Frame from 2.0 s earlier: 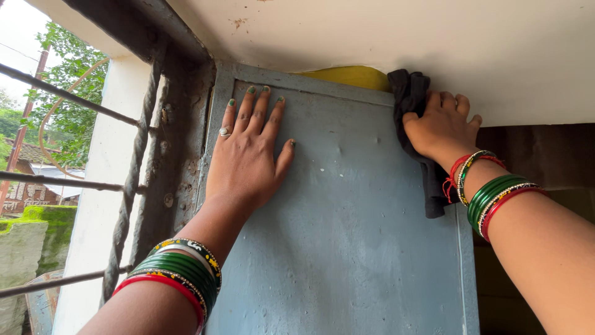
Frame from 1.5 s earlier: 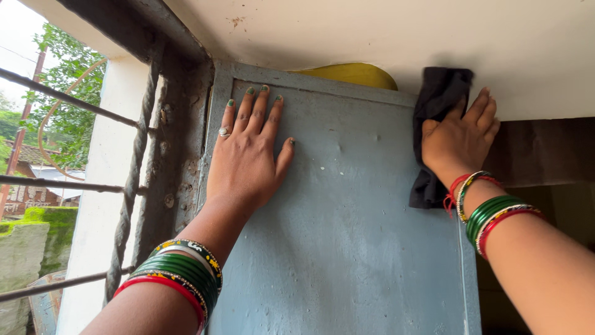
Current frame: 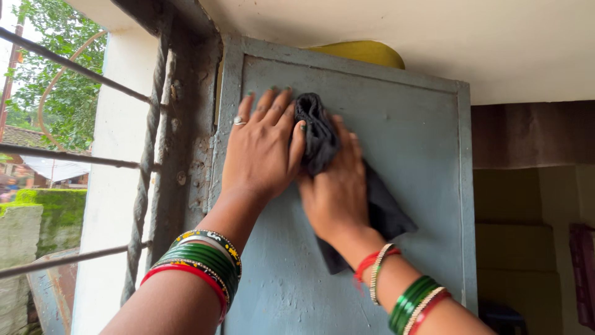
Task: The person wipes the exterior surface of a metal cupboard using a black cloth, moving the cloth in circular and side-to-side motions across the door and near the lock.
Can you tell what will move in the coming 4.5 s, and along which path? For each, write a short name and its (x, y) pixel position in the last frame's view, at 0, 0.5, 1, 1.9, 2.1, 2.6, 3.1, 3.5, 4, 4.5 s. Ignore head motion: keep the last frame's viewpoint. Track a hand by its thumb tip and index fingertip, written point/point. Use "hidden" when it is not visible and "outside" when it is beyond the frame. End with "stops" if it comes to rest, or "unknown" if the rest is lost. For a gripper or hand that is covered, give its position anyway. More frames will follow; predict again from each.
black cloth: (346, 177) (440, 172) (337, 198) (347, 205) (429, 203) (331, 276) (401, 277) (353, 280) (349, 282) (424, 285)
left hand: (302, 127)/(287, 98) (292, 168)/(283, 123) (303, 176)/(291, 128) (311, 188)/(293, 148) (307, 192)/(290, 147) (295, 213)/(288, 162) (288, 259)/(279, 211) (284, 267)/(283, 215) (286, 274)/(284, 217) (238, 266)/(217, 224)
right hand: (300, 164)/(325, 121) (422, 144)/(431, 167) (297, 180)/(309, 136) (316, 196)/(329, 159) (397, 183)/(410, 161) (287, 281)/(305, 229) (359, 249)/(380, 239) (327, 279)/(354, 232) (313, 278)/(331, 248) (396, 247)/(427, 239)

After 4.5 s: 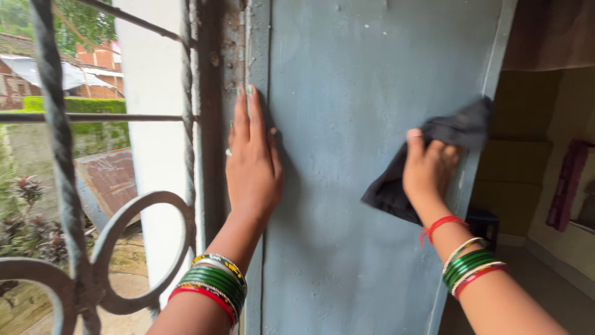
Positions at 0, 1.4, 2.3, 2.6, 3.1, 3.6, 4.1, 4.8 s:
black cloth: (430, 163) (354, 230) (331, 229) (434, 223) (335, 249) (377, 265) (328, 296) (328, 298)
left hand: (269, 133)/(248, 89) (317, 186)/(321, 156) (316, 206)/(314, 161) (323, 206)/(314, 160) (310, 206)/(310, 162) (310, 211)/(309, 171) (309, 212)/(308, 171) (306, 215)/(306, 174)
right hand: (411, 129)/(440, 124) (296, 240)/(292, 204) (315, 226)/(327, 191) (403, 209)/(417, 194) (301, 247)/(315, 214) (346, 270)/(355, 242) (320, 288)/(320, 276) (325, 280)/(326, 267)

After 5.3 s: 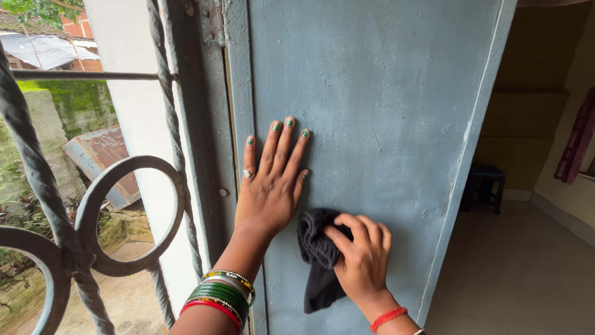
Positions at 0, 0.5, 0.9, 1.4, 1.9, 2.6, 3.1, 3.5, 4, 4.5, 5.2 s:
black cloth: (327, 256) (326, 264) (325, 292) (351, 277) (342, 221) (335, 258) (343, 227) (338, 257) (340, 265) (350, 197) (348, 206)
left hand: (305, 173)/(304, 131) (305, 174)/(304, 132) (304, 172)/(303, 131) (305, 173)/(304, 132) (304, 175)/(305, 135) (294, 179)/(306, 138) (297, 176)/(308, 139) (290, 176)/(309, 139) (289, 180)/(309, 140) stops
right hand: (336, 243)/(328, 229) (339, 252)/(326, 235) (338, 288)/(327, 274) (367, 238)/(347, 244) (312, 236)/(326, 205) (300, 287)/(314, 248) (297, 247)/(319, 206) (303, 277)/(323, 241) (299, 287)/(322, 248) (306, 210)/(331, 173) (308, 222)/(329, 193)

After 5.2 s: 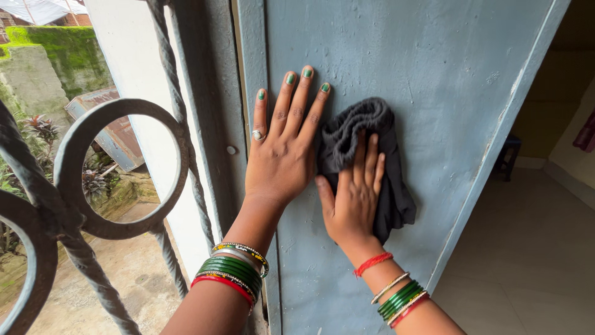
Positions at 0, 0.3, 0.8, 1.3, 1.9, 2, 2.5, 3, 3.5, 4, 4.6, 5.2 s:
black cloth: (365, 166) (337, 240) (336, 204) (332, 150) (328, 205) (325, 135) (319, 213) (453, 170) (386, 169) (400, 168) (466, 179) (373, 206)
left hand: (305, 134)/(323, 84) (295, 135)/(321, 85) (264, 131)/(249, 82) (256, 140)/(238, 91) (248, 143)/(235, 95) (250, 144)/(236, 97) (251, 145)/(239, 99) (255, 157)/(240, 104) (254, 159)/(241, 105) (254, 151)/(239, 106) (256, 160)/(240, 111) (287, 174)/(291, 126)
right hand: (319, 183)/(344, 151) (307, 265)/(322, 233) (294, 233)/(311, 200) (288, 175)/(307, 135) (285, 215)/(301, 184) (281, 151)/(300, 109) (282, 241)/(297, 217) (427, 163)/(459, 149) (350, 183)/(372, 160) (346, 175)/(369, 158) (438, 167)/(468, 155) (340, 221)/(345, 197)

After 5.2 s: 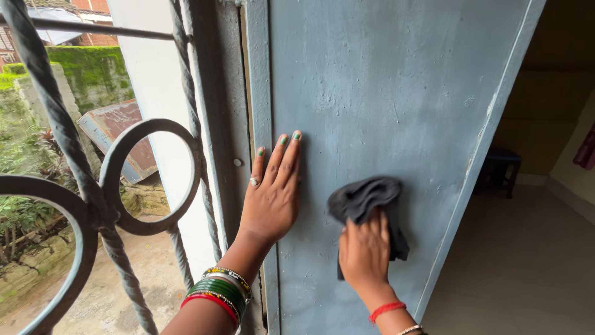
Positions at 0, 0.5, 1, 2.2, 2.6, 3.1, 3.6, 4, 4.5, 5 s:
black cloth: (369, 216) (358, 246) (352, 251) (343, 256) (342, 239) (338, 242) (337, 243) (339, 223) (341, 228) (393, 226)
left hand: (290, 184)/(295, 141) (336, 191)/(333, 152) (335, 191)/(334, 153) (310, 199)/(321, 160) (314, 197)/(318, 162) (320, 199)/(319, 165) (320, 199)/(319, 164) (320, 201)/(320, 167) (321, 200)/(321, 166) (319, 205)/(328, 171)
right hand: (338, 229)/(344, 207) (324, 250)/(345, 230) (321, 254)/(339, 237) (311, 269)/(325, 245) (313, 253)/(326, 228) (310, 256)/(329, 232) (312, 257)/(332, 232) (312, 240)/(328, 219) (319, 246)/(333, 223) (384, 223)/(413, 205)

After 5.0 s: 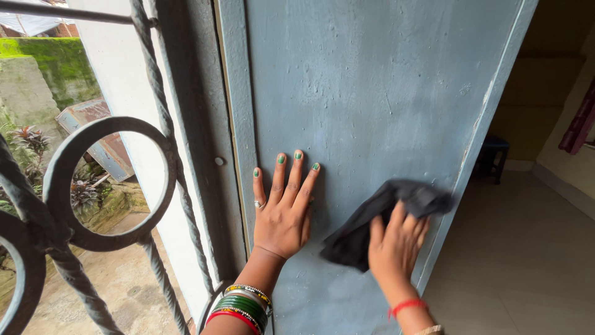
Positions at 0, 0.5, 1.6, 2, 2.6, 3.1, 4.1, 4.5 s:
black cloth: (383, 219) (348, 226) (433, 179) (340, 196) (331, 295) (254, 135) (313, 174) (304, 235)
left hand: (305, 201)/(312, 164) (316, 203)/(314, 167) (318, 201)/(317, 166) (318, 203)/(305, 171) (279, 206)/(286, 194) (193, 113)/(162, 57) (238, 148)/(220, 113) (246, 161)/(222, 127)
right hand: (373, 216)/(402, 196) (312, 235)/(324, 217) (395, 162)/(427, 141) (317, 211)/(314, 201) (344, 223)/(346, 193) (211, 109)/(221, 37) (284, 181)/(284, 123) (308, 267)/(276, 236)

